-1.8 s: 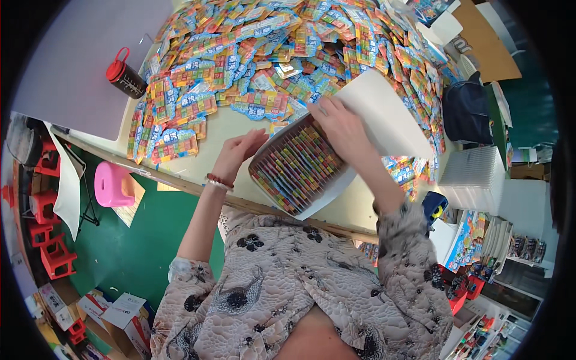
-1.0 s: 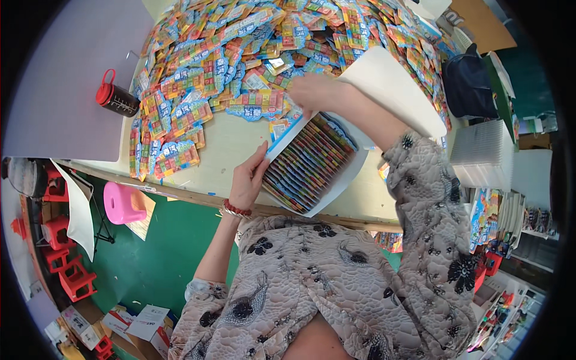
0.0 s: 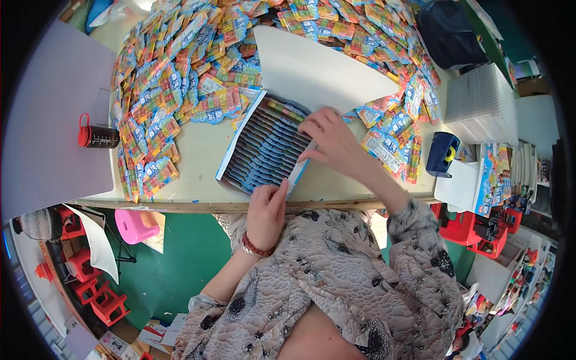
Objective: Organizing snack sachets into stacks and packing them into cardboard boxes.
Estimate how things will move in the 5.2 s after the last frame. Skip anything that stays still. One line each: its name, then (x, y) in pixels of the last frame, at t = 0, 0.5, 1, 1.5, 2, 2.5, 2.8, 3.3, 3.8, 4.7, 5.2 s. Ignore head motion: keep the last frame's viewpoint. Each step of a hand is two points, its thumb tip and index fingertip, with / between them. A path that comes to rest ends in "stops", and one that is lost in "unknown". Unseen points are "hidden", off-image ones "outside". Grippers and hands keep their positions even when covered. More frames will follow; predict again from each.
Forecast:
blue printed box filled with sachets: (267, 146) (273, 145) (287, 143) (288, 137) (288, 156) (288, 156) (288, 157) (284, 153) (279, 150) (293, 141) (295, 140)
left hand: (284, 197)/(288, 180) (290, 201)/(290, 180) (285, 151)/(274, 125) (251, 94)/(250, 80) (264, 199)/(264, 160) (257, 197)/(254, 176) (258, 206)/(259, 190) (276, 207)/(289, 197) (269, 205)/(282, 201) (294, 188)/(305, 182) (299, 186)/(310, 181)
right hand: (299, 162)/(299, 141) (306, 145)/(323, 126) (318, 128)/(330, 98) (316, 103)/(321, 80) (316, 200)/(318, 159) (322, 196)/(317, 174) (323, 201)/(316, 188) (313, 205)/(308, 193) (307, 205)/(298, 200) (445, 184)/(443, 183) (435, 177)/(432, 177)

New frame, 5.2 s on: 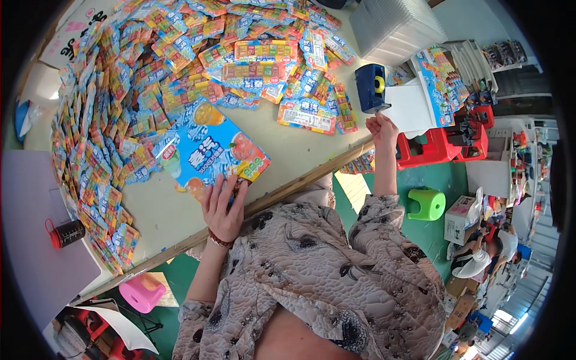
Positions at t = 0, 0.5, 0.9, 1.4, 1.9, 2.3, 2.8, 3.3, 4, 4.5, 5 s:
blue printed box filled with sachets: (212, 153) (207, 157) (209, 156) (214, 153) (206, 161) (356, 167) (402, 161) (391, 152) stops
blue printed folding box with white interior: (425, 97) (425, 97) (425, 97) (425, 97) (425, 97) (425, 97) (425, 97) (425, 97) (429, 101) (542, 161) (165, 7)
strip of clear tape: (377, 112) (272, 182) (249, 188) hidden hidden hidden hidden hidden hidden hidden hidden
left hand: (237, 193)/(243, 183) (244, 194)/(235, 184) (240, 197)/(242, 180) (241, 192)/(237, 180) (192, 195)/(164, 187) (307, 238)/(304, 176) (298, 194)/(310, 174) (282, 193)/(290, 170) (284, 185)/(295, 163) (373, 175)/(389, 134) (210, 86)/(106, 51)
right hand: (378, 113)/(376, 115) (272, 180)/(271, 185) (252, 191)/(251, 195) (262, 187)/(256, 185) (224, 156)/(228, 142) (362, 200)/(353, 172) (397, 176)/(395, 171) (390, 161)/(387, 161) (447, 120)/(444, 126) (509, 234)/(504, 228) (267, 217)/(271, 192)

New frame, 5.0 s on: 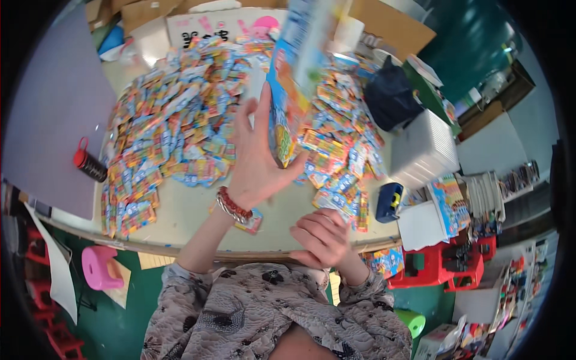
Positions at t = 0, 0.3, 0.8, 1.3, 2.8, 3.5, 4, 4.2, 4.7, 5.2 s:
blue printed folding box with white interior: (290, 81) (241, 170) (265, 181) (266, 196) (251, 195) (257, 193) (264, 195) (268, 194) (259, 189) (169, 225)
clear ribbed plastic tray: (439, 142) (439, 142) (439, 142) (439, 142) (436, 134) (449, 108) (336, 207) (269, 186) (255, 195) (173, 232)
colorful snack sachet: (248, 219) (248, 219) (248, 219) hidden hidden hidden hidden hidden hidden (232, 203)
left hand: (300, 149)/(266, 88) (236, 185)/(268, 186) (237, 220)/(271, 190) (234, 232)/(224, 220) (254, 243)/(263, 223) (267, 250)/(275, 225) (238, 199)/(221, 170) (230, 197)/(217, 175) (215, 199)/(206, 177) (134, 239)/(130, 223)
right hand: (289, 249)/(300, 234) (320, 154)/(326, 126) (275, 172)/(274, 184) (298, 171)/(300, 166) (442, 153)/(445, 153) (465, 109)/(466, 106) (377, 136)/(373, 123) (278, 149)/(277, 142) (268, 166)/(257, 161) (230, 220)/(225, 200)

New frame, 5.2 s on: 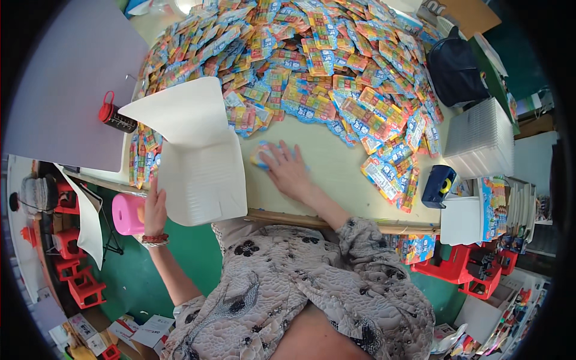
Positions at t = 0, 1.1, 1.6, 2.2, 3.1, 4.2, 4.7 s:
blue printed folding box with white interior: (203, 173) (226, 156) (240, 155) (227, 140) (228, 147) (224, 148) (224, 148)
clear ribbed plastic tray: (205, 183) (230, 162) (243, 162) (231, 144) (234, 153) stops
colorful snack sachet: (273, 157) (325, 180) stops
colorful snack sachet: hidden hidden hidden hidden hidden (382, 119) (325, 99)
left hand: (162, 190)/(159, 173) (186, 164)/(182, 148) (200, 173)/(198, 154) (182, 157)/(177, 140) (191, 151)/(183, 135) (292, 140)/(286, 111) (304, 133)/(297, 117)
right hand: (268, 175)/(265, 152) (311, 107)/(299, 82) (321, 127)/(327, 96) (296, 129)/(292, 100) (288, 116)/(273, 104) (369, 132)/(381, 121) (326, 119)/(341, 105)

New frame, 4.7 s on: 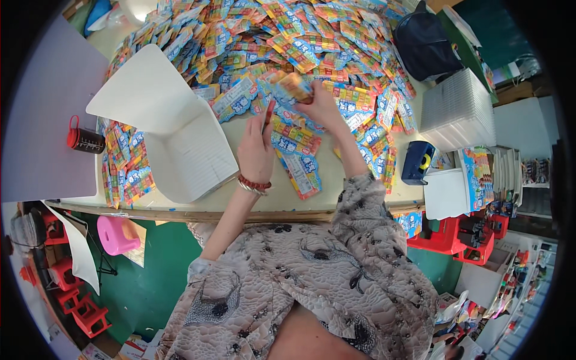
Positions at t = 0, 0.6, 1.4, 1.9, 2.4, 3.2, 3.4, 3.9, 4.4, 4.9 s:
stack of colorful snack sachets: (268, 117) (269, 171) (269, 175) (271, 164) (277, 165) (283, 183) (287, 188) (296, 179) (298, 191) (298, 190)
colorful snack sachet: (290, 87) (292, 133) hidden hidden hidden hidden hidden hidden hidden hidden
colorful snack sachet: (295, 139) (272, 175) hidden hidden hidden hidden hidden hidden hidden hidden
colorful snack sachet: hidden (269, 129) (269, 129) (269, 129) (269, 129) (274, 123) (284, 149) hidden hidden hidden
colorful snack sachet: (349, 97) (349, 97) (349, 97) (349, 97) (349, 97) (349, 97) (349, 97) (349, 97) (334, 123) hidden
left hand: (270, 126)/(262, 111) (262, 161)/(260, 157) (274, 192)/(261, 161) (278, 185)/(248, 144) (295, 196)/(257, 151) (272, 204)/(269, 174) (271, 208)/(268, 173) (284, 195)/(288, 157) (282, 204)/(292, 175) (286, 203)/(281, 155)
right hand: (293, 109)/(307, 92) (296, 158)/(313, 130) (293, 197)/(311, 166) (309, 184)/(317, 174) (295, 174)/(287, 176) (294, 140)/(282, 127) (305, 152)/(294, 141) (345, 126)/(349, 117) (351, 132)/(354, 112) (276, 162)/(272, 150)

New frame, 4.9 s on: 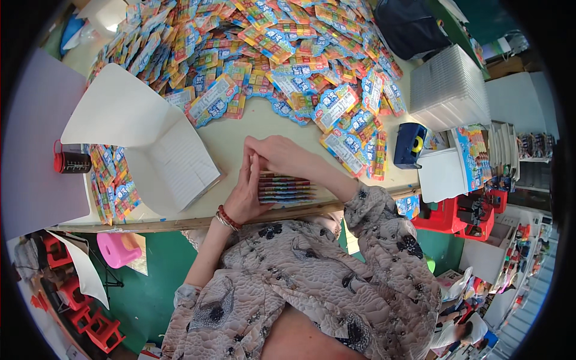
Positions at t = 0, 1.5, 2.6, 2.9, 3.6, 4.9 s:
stack of colorful snack sachets: (284, 187) (282, 182) (282, 177) (285, 176) (282, 170) (291, 180)
left hand: (274, 201)/(262, 153) (272, 202)/(257, 152) (271, 204)/(248, 150) (278, 201)/(249, 145) (273, 195)/(247, 138) (279, 201)/(265, 160)
right hand: (258, 160)/(253, 149) (344, 147)/(352, 133) (317, 155)/(307, 127) (329, 171)/(321, 143) (316, 167)/(312, 141) (315, 198)/(315, 154)

